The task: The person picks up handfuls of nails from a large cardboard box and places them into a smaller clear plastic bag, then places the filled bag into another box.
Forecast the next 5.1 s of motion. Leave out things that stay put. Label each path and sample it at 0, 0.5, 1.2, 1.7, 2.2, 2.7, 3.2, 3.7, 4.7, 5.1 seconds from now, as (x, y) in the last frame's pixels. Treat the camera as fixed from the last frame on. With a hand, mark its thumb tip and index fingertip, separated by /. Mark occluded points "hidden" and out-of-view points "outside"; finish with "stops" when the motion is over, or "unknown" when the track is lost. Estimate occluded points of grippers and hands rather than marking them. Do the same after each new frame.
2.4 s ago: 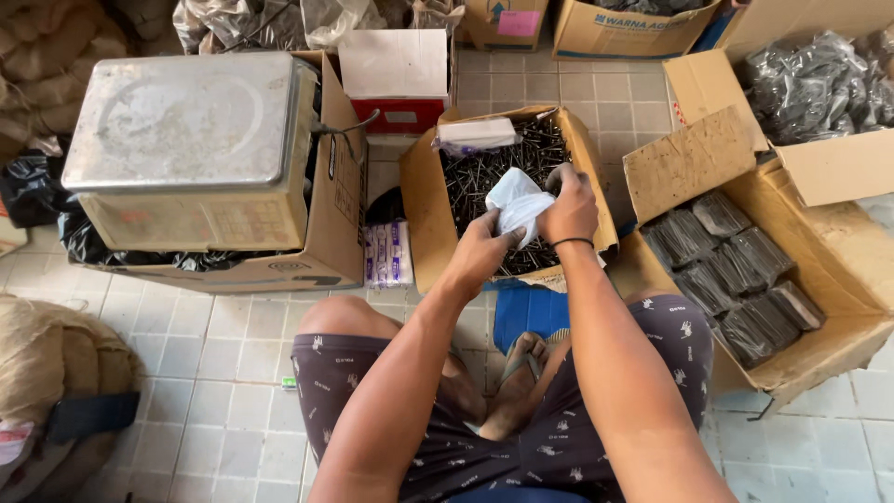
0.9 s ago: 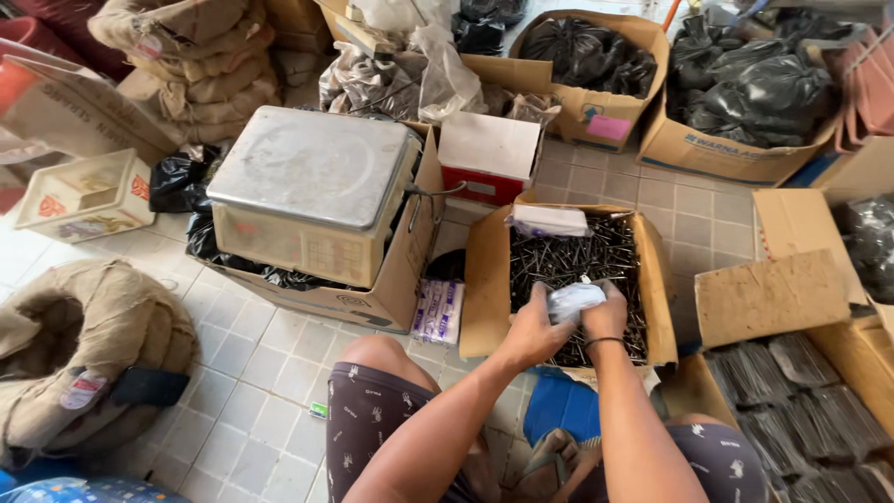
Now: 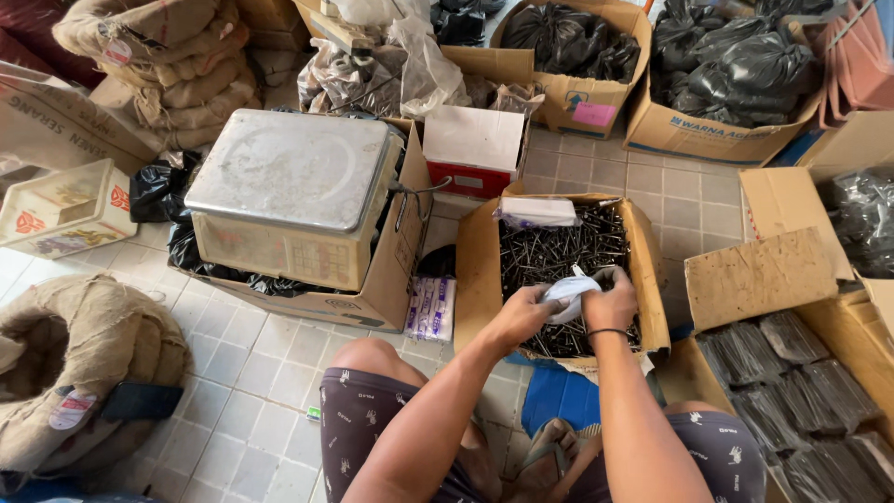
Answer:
small clear plastic bag: (568, 295) (544, 282) (547, 289) (536, 296) (541, 309) (543, 312) (538, 291) (538, 301) (548, 305) (535, 309)
left hand: (571, 306)/(572, 296) (539, 283)/(533, 272) (535, 289)/(531, 275) (545, 293)/(539, 288) (542, 317)/(523, 309) (528, 313)/(509, 287) (532, 294)/(515, 292) (526, 309)/(514, 299) (547, 310)/(537, 294) (514, 308)/(508, 280)
right hand: (586, 287)/(593, 284) (534, 304)/(545, 298) (561, 302)/(570, 288) (547, 312)/(551, 288) (557, 316)/(554, 290) (563, 325)/(570, 297) (554, 304)/(558, 280) (555, 283)/(553, 285) (559, 304)/(565, 293) (550, 311)/(550, 303)

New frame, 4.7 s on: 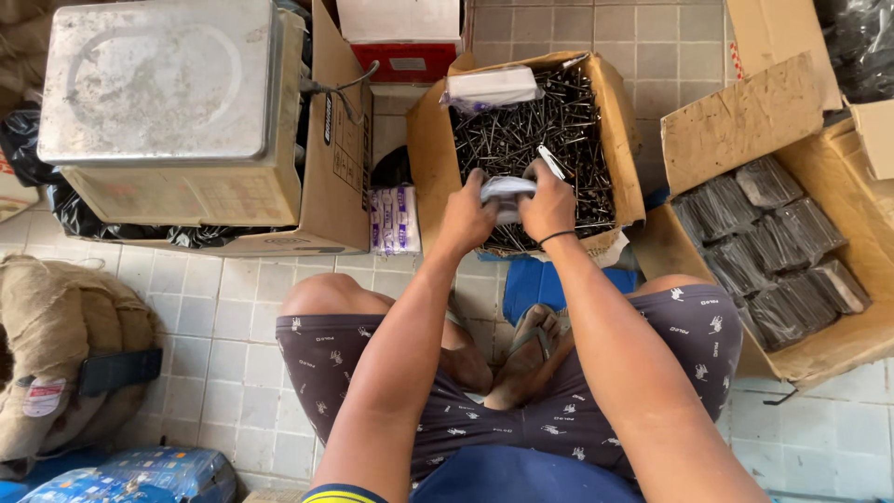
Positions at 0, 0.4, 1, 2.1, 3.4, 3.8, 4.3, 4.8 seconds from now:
small clear plastic bag: (507, 194) (494, 201) (506, 199) (505, 193) (474, 176) stops
left hand: (506, 201)/(494, 184) (471, 205)/(461, 174) (508, 205)/(499, 186) (499, 196)/(494, 187) (454, 185)/(452, 182) (450, 181)/(448, 171) stops
right hand: (520, 191)/(524, 178) (510, 201)/(509, 192) (526, 196)/(517, 184) (533, 189)/(534, 181) (508, 177)/(519, 182) (512, 236)/(513, 231) (510, 227)/(513, 240) (525, 196)/(522, 182)

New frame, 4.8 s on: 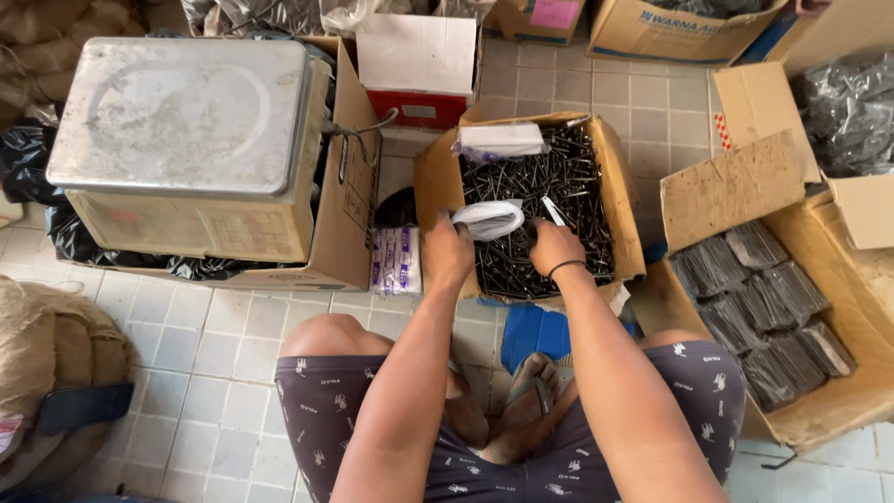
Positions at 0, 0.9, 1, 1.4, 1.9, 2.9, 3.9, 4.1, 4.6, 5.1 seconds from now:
small clear plastic bag: (489, 219) (491, 223) (491, 223) (493, 224) (494, 229) (496, 223) (479, 185) (478, 176) (391, 217) (263, 319)
handful of dark nails: hidden hidden hidden hidden hidden hidden (525, 208) (493, 194) (380, 226) (267, 313)
left hand: (460, 229)/(455, 220) (464, 229)/(462, 224) (464, 228)/(461, 222) (464, 230)/(462, 224) (469, 231)/(463, 226) (469, 228)/(466, 225) (454, 205)/(438, 195) (459, 196)/(437, 191) (371, 232)/(360, 212) (261, 326)/(263, 311)
right hand: (535, 247)/(531, 233) (505, 258)/(510, 244) (505, 257)/(511, 245) (513, 253)/(521, 256) (511, 258)/(521, 270) (538, 245)/(535, 238) (539, 228)/(536, 227) (506, 204)/(504, 202) (408, 232)/(399, 224) (282, 311)/(279, 306)

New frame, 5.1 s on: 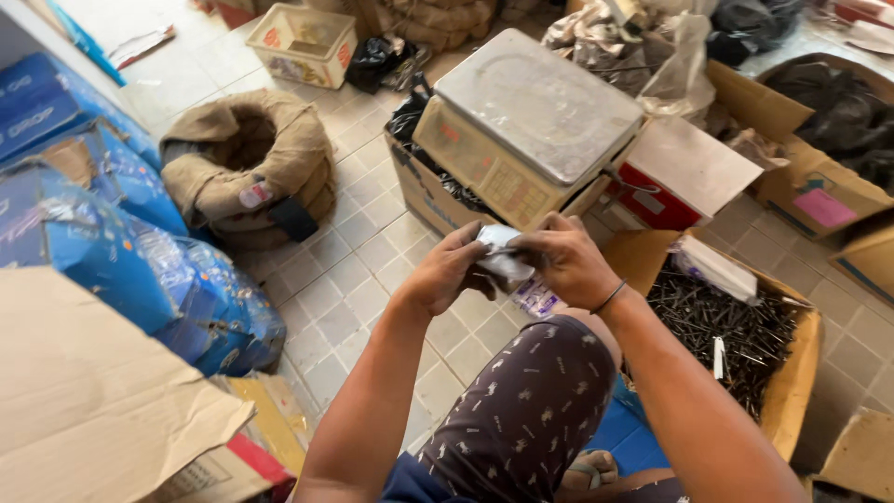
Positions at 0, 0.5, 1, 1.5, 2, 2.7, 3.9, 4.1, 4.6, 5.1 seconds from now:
small clear plastic bag: (501, 253) (506, 267) (524, 273) (543, 265) (550, 270) (600, 268) (515, 265) (515, 261) (509, 242) (609, 254)
handful of dark nails: (508, 251) (506, 267) (522, 269) (548, 259) (552, 266) (598, 274) hidden hidden hidden hidden
left hand: (497, 256)/(503, 248) (487, 262)/(481, 270) (504, 274)/(505, 273) (515, 267)/(518, 261) (523, 268)/(526, 259) (580, 272)/(567, 251) (484, 267)/(499, 260) (484, 264)/(498, 259) (478, 240)/(494, 236) (575, 241)/(591, 236)
right hand: (520, 258)/(518, 253) (519, 279)/(515, 267) (542, 275)/(537, 271) (563, 268)/(564, 270) (578, 272)/(575, 272) (627, 290)/(625, 290) (530, 260)/(537, 240) (557, 246)/(543, 213) (553, 231)/(531, 209) (626, 268)/(639, 253)

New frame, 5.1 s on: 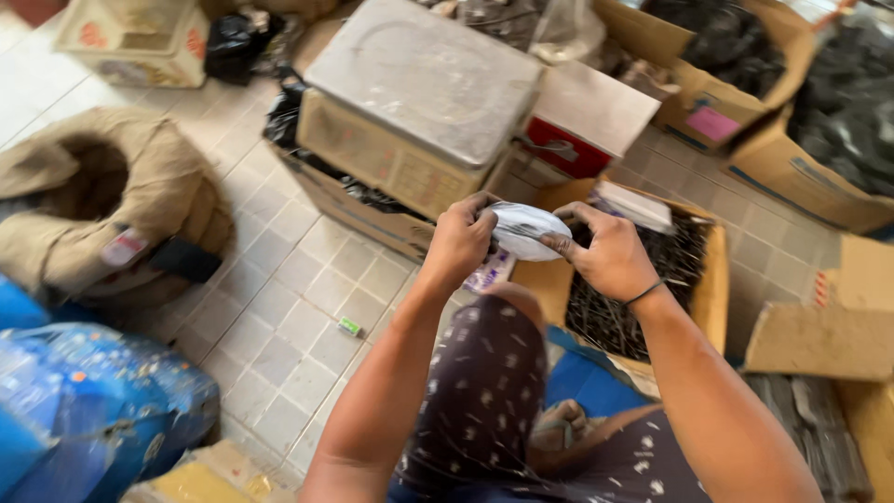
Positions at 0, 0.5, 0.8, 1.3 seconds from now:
small clear plastic bag: (527, 231) (625, 281) (617, 293) (613, 289)
left hand: (490, 225)/(505, 215) (607, 278)/(596, 269) (612, 283)/(596, 278) (600, 296)/(585, 280)
right hand: (546, 243)/(554, 224) (644, 286)/(653, 276) (638, 311)/(639, 286) (631, 293)/(651, 291)

